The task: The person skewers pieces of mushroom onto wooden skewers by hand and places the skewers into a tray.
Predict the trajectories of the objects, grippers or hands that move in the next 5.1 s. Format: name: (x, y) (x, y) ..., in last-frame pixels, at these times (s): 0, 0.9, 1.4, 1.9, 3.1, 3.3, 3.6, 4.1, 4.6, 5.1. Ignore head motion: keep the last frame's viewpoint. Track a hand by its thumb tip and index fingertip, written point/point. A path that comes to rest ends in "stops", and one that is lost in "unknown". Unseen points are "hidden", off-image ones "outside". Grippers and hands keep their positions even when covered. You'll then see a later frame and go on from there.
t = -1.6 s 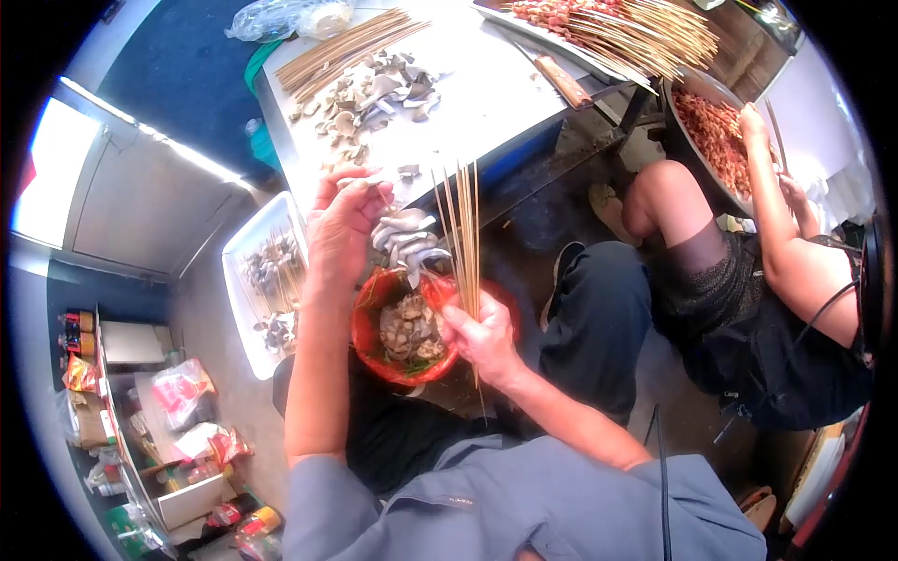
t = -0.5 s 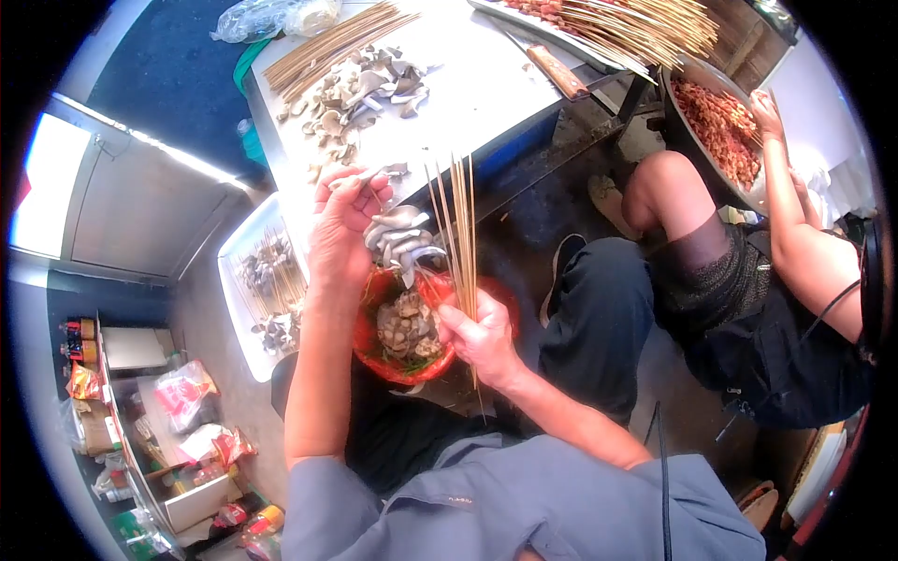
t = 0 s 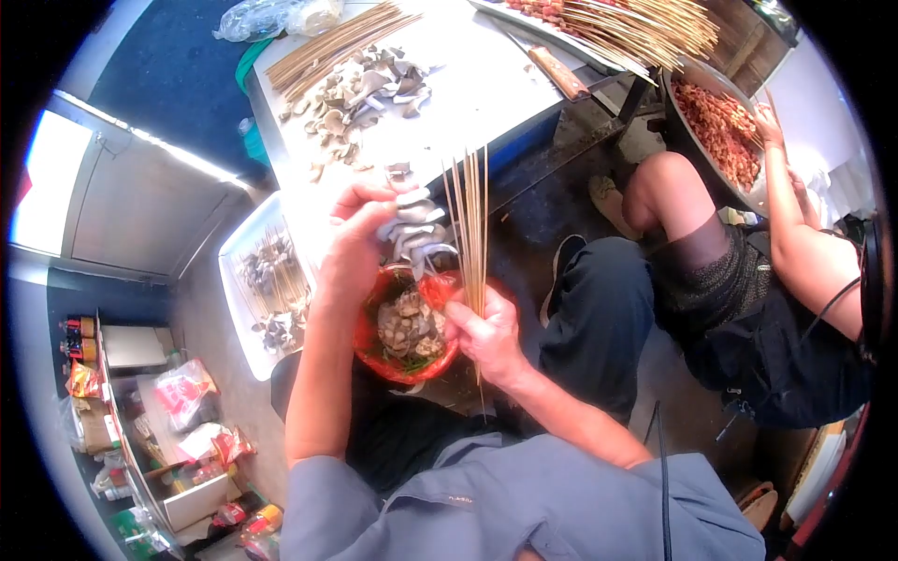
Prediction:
bundle of bare wooden skewers: (473, 245) (433, 257) (420, 295) (446, 325) (426, 326) (443, 313) (439, 320) (441, 320) (441, 319) (448, 316)
wooden skewer with mushroom pieces: (420, 236) (388, 269) (273, 284) (268, 299) (341, 293) (333, 292) (318, 290) stops
left hand: (387, 204)/(388, 196) (362, 272)/(369, 260) (252, 289)/(256, 268) (256, 298)/(257, 280) (339, 299)/(330, 280) (330, 296)/(323, 281) (311, 292)/(304, 271) stops
right hand: (452, 304)/(451, 304) (440, 315)/(440, 318) (427, 342)/(428, 353) (451, 378)/(442, 382) (434, 377)/(432, 380) (440, 372)/(439, 367) stops

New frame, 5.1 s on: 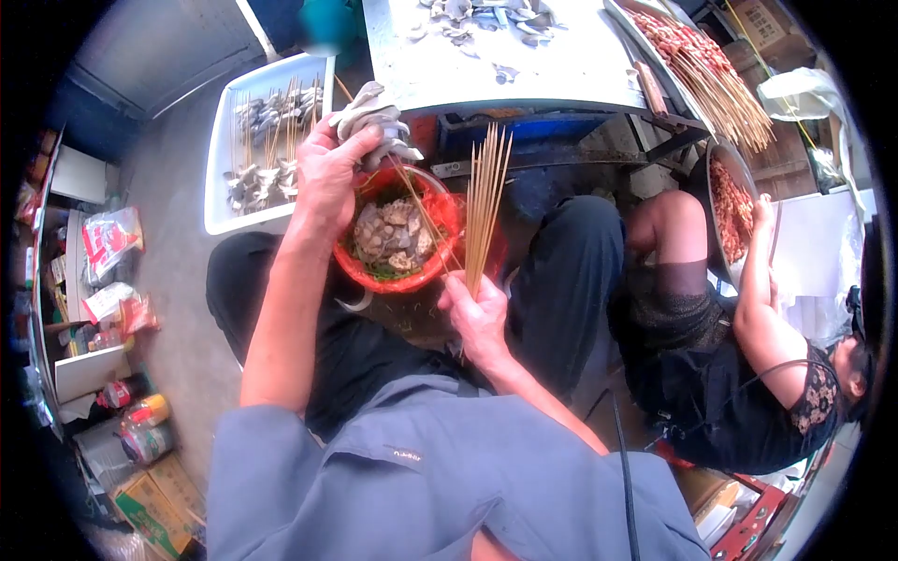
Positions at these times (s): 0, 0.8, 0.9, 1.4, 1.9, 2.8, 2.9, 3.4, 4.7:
bundle of bare wooden skewers: (481, 224) (495, 228) (497, 221) (484, 222) (490, 232) (498, 233) (506, 224) (494, 215) (387, 235)
wooden skewer with mushroom pieces: (376, 129) (424, 154) (417, 147) (410, 165) (420, 179) (438, 204) (445, 207) (434, 189) (308, 92)
left hand: (376, 127)/(370, 108) (426, 164)/(423, 142) (419, 151)/(417, 131) (388, 130)/(390, 125) (406, 151)/(402, 147) (431, 174)/(428, 178) (434, 175)/(432, 177) (427, 160)/(423, 153) (311, 94)/(306, 87)
right hand: (450, 279)/(446, 278) (459, 279)/(455, 281) (459, 274)/(455, 276) (453, 277)/(450, 279) (455, 286)/(452, 287) (458, 284)/(454, 283) (461, 276)/(457, 276) (456, 268)/(453, 264) (396, 287)/(390, 294)

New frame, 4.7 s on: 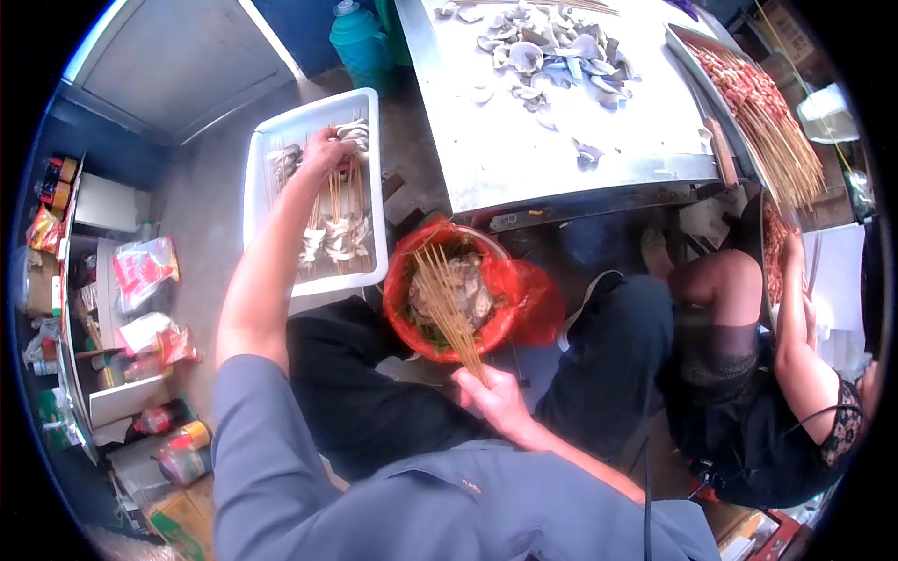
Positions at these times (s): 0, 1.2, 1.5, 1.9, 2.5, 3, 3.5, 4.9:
bundle of bare wooden skewers: (452, 320) (492, 318) (445, 268) (445, 144) (676, 122) (711, 137) (683, 148) (643, 144)
wooden skewer with mushroom pieces: (351, 143) (362, 196) hidden hidden hidden hidden hidden hidden
wooden skewer with mushroom pieces: hidden hidden hidden hidden (644, 94) (686, 109) (651, 111) (605, 135)
oyster mushroom piece: hidden hidden hidden hidden hidden hidden (583, 57) (616, 164)
left hand: (354, 144)/(347, 134) (528, 338)/(536, 320) (463, 209)/(497, 216) (370, 130)/(423, 121) (503, 137)/(504, 129) (587, 42)/(584, 24) (583, 60)/(578, 54) (594, 146)/(612, 144)
right hand: (462, 377)/(455, 379) (492, 374)/(477, 370) (477, 337)/(468, 340) (498, 227)/(486, 246) (654, 179)/(650, 182) (685, 177)/(681, 179) (658, 192)/(657, 198) (622, 204)/(618, 212)

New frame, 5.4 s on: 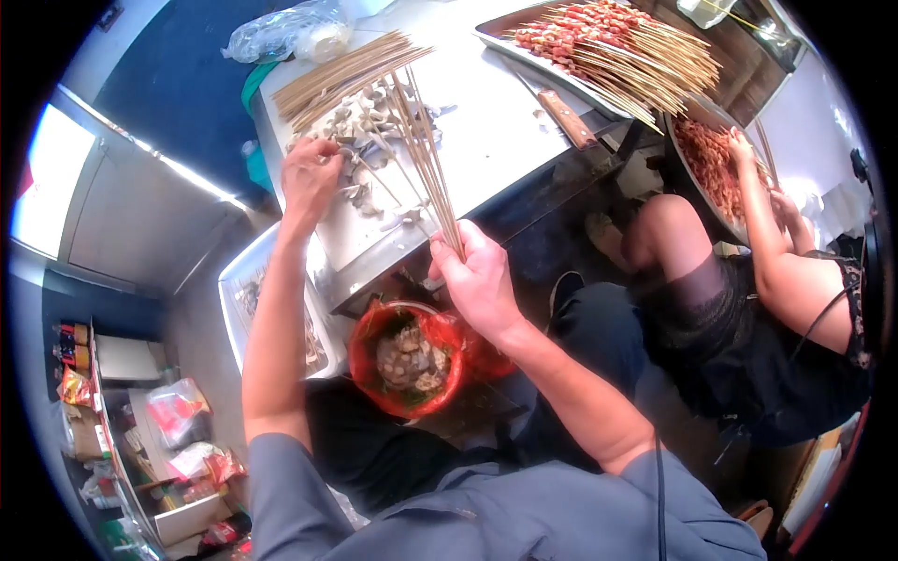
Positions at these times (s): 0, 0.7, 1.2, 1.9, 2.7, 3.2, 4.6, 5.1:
bundle of bare wooden skewers: (432, 185) (405, 207) (401, 209) (420, 192) (413, 200) hidden (418, 193) (423, 190)
wooden skewer with mushroom pieces: (391, 196) (374, 229) (369, 232) (383, 217) (377, 224) hidden (377, 216) (382, 212)
oyster mushroom piece: (408, 216) (380, 235) (374, 237) hidden hidden hidden hidden hidden
oyster mushroom piece: (342, 151) (326, 188) (321, 189) (380, 224) hidden hidden hidden hidden
oyster mushroom piece: hidden hidden hidden hidden (320, 173) (320, 187) (373, 214) hidden
left hand: (336, 154)/(331, 143) (322, 185)/(319, 173) (318, 189)/(309, 179) (337, 189)/(345, 174) (303, 160)/(312, 156) (307, 184)/(311, 171) (344, 128)/(339, 124) (324, 131)/(322, 133)
right hand: (437, 243)/(436, 246) (416, 262)/(416, 268) (410, 265)/(413, 271) (420, 254)/(419, 256) (416, 260)/(414, 264) unknown

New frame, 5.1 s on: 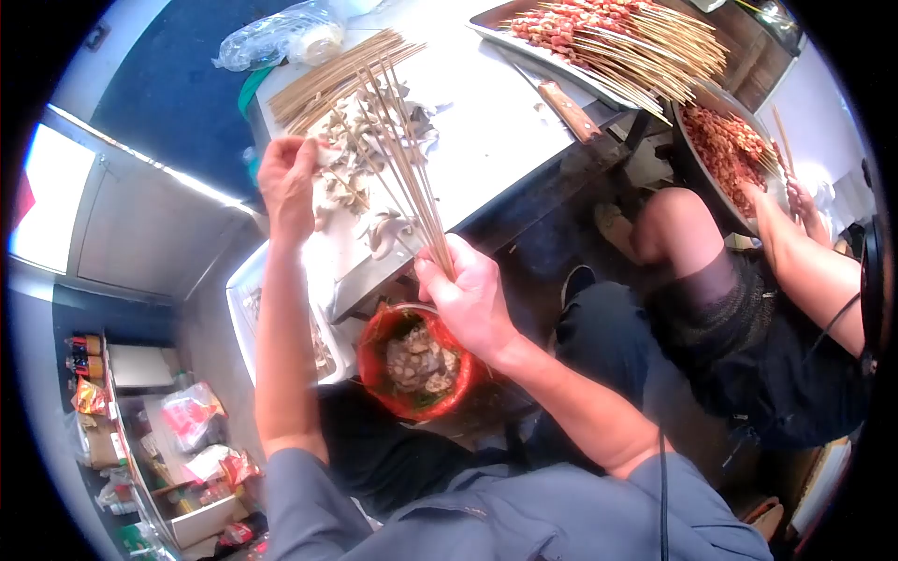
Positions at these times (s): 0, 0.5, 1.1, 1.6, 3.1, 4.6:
bundle of bare wooden skewers: (417, 196) (392, 215) (394, 218) (407, 208) (403, 206) (415, 204)
wooden skewer with mushroom pieces: (376, 222) (351, 237) (354, 239) (373, 235) (364, 229) (367, 227)
oyster mushroom piece: (323, 151) (311, 202) (308, 204) (364, 213) hidden hidden
oyster mushroom piece: hidden hidden hidden hidden (307, 149) (356, 212)
left hand: (315, 138)/(314, 141) (295, 191)/(310, 183) (287, 194)/(293, 192) (342, 208)/(341, 213) (308, 157)/(311, 146) (326, 157)/(328, 145)
right hand: (422, 259)/(420, 266) (403, 275)/(405, 279) (402, 276)/(404, 279) (409, 270)/(410, 273) stops

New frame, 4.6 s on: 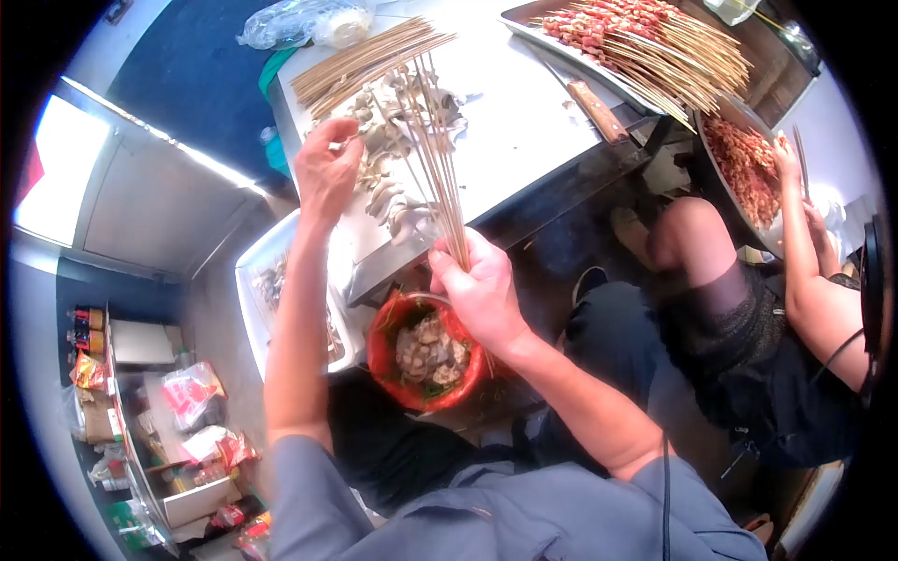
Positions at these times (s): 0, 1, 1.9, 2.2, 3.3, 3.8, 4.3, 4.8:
bundle of bare wooden skewers: (445, 189) (437, 198) (433, 199) (434, 200) (460, 185) (447, 191) (435, 201) (431, 201)
oyster mushroom piece: hidden (325, 153) (339, 164) (348, 167) (398, 178) (387, 187) (375, 198) (371, 202)
oyster mushroom piece: hidden hidden hidden hidden hidden (341, 165) (355, 169) (340, 184)
left hand: (353, 137)/(355, 126) (322, 158)/(321, 143) (338, 170)/(331, 162) (340, 175)/(336, 165) (359, 154)/(359, 146) (330, 142)/(330, 140) (332, 172)/(332, 169) (325, 171)/(324, 176)
right hand: (436, 252)/(435, 256) (433, 260)/(433, 269) (428, 263)/(430, 271) (428, 263)/(430, 270) (446, 249)/(444, 254) (439, 255)/(438, 263) (428, 264)/(428, 272) (425, 265)/(425, 273)

